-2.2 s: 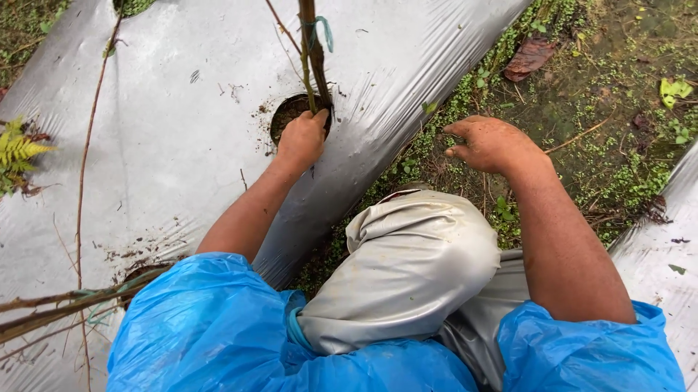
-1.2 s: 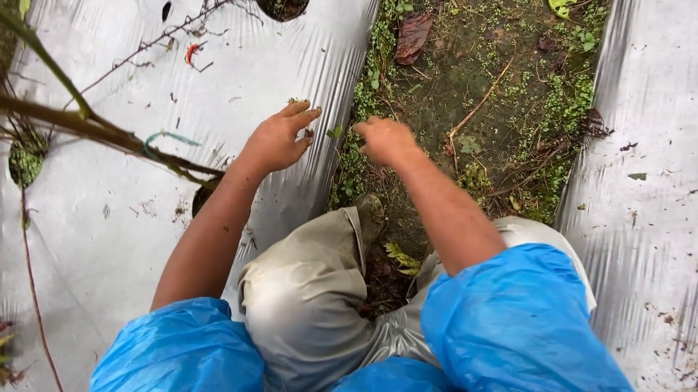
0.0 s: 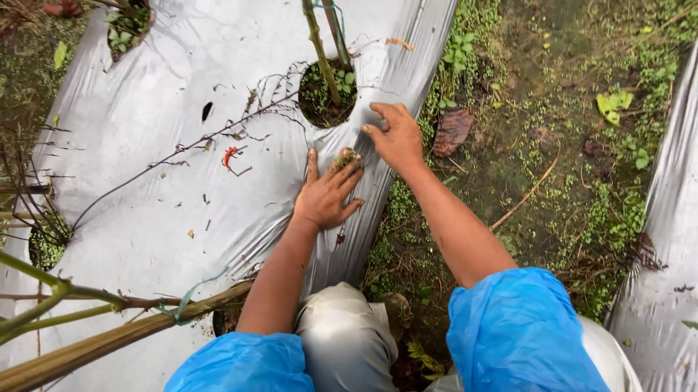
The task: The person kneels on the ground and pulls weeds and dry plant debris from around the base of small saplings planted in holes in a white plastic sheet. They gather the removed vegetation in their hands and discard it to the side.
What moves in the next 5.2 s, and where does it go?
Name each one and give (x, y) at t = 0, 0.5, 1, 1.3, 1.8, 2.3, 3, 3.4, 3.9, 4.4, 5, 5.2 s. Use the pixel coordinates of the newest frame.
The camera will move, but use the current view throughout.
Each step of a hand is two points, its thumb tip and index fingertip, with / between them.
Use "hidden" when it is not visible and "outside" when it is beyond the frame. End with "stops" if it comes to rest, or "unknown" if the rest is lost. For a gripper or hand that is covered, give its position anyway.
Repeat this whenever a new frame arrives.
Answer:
dry dark branching twig: (164, 161) (164, 161) (164, 161) (179, 185) (188, 206) (200, 211) (403, 130) (368, 126) hidden hidden (512, 159) (512, 159)
right hand: (363, 129)/(371, 106) (349, 90)/(345, 96) (310, 100)/(291, 74) (333, 122)/(332, 129) (362, 129)/(353, 137) (380, 153)/(377, 156) (573, 211)/(575, 191) (365, 140)/(378, 104) (578, 111)/(592, 56) (320, 100)/(312, 69) (321, 102)/(320, 98) (327, 113)/(325, 111)

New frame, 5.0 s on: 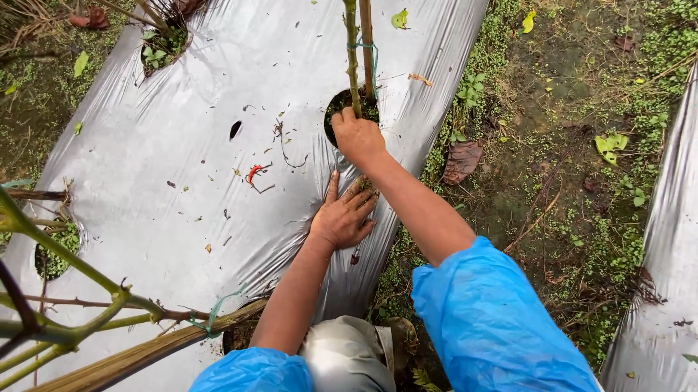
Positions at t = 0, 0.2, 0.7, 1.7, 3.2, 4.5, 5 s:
clump of small weeds and soil: (341, 113) (347, 126) (331, 108) (360, 129) (372, 119) (437, 130) (420, 208)
right hand: (344, 128)/(342, 124) (350, 139)/(348, 137) (325, 120)/(328, 118) (363, 132)/(361, 133) (369, 134)/(373, 126) (436, 128)/(442, 131) (418, 214)/(420, 202)

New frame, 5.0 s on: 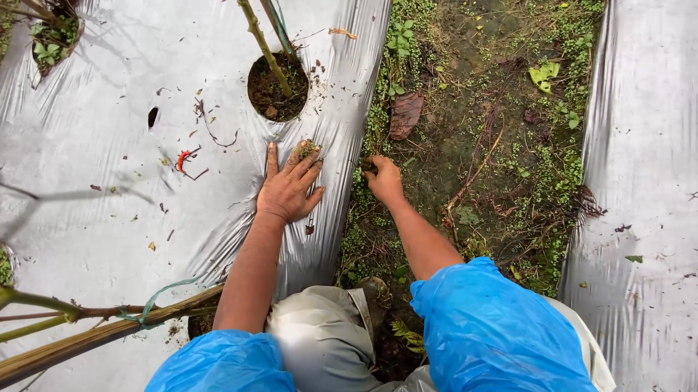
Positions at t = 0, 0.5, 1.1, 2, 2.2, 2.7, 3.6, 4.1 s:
clump of small weeds and soil: (369, 167) (362, 174) (367, 168) (379, 121) (375, 122) (394, 128) (385, 88) (401, 97)
right hand: (368, 173)/(368, 161) (353, 178)/(359, 162) (366, 171)/(368, 161) (376, 123)/(378, 109) (372, 122)/(370, 113) (389, 128)/(391, 117) (382, 89)/(391, 75) (391, 100)/(392, 92)

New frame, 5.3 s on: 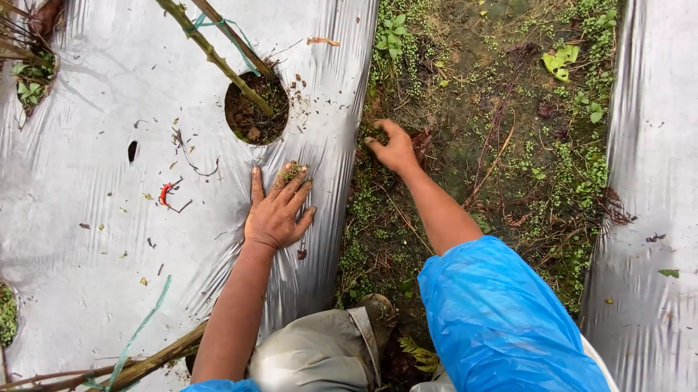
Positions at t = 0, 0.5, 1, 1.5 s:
clump of small weeds and soil: (376, 135) (402, 154) hidden hidden
left hand: (314, 209)/(311, 183) (313, 210)/(311, 183) (323, 222)/(321, 193) (351, 287)/(396, 270)
right hand: (369, 142)/(374, 129) (399, 163)/(399, 149) (455, 177)/(468, 183) (679, 326)/outside

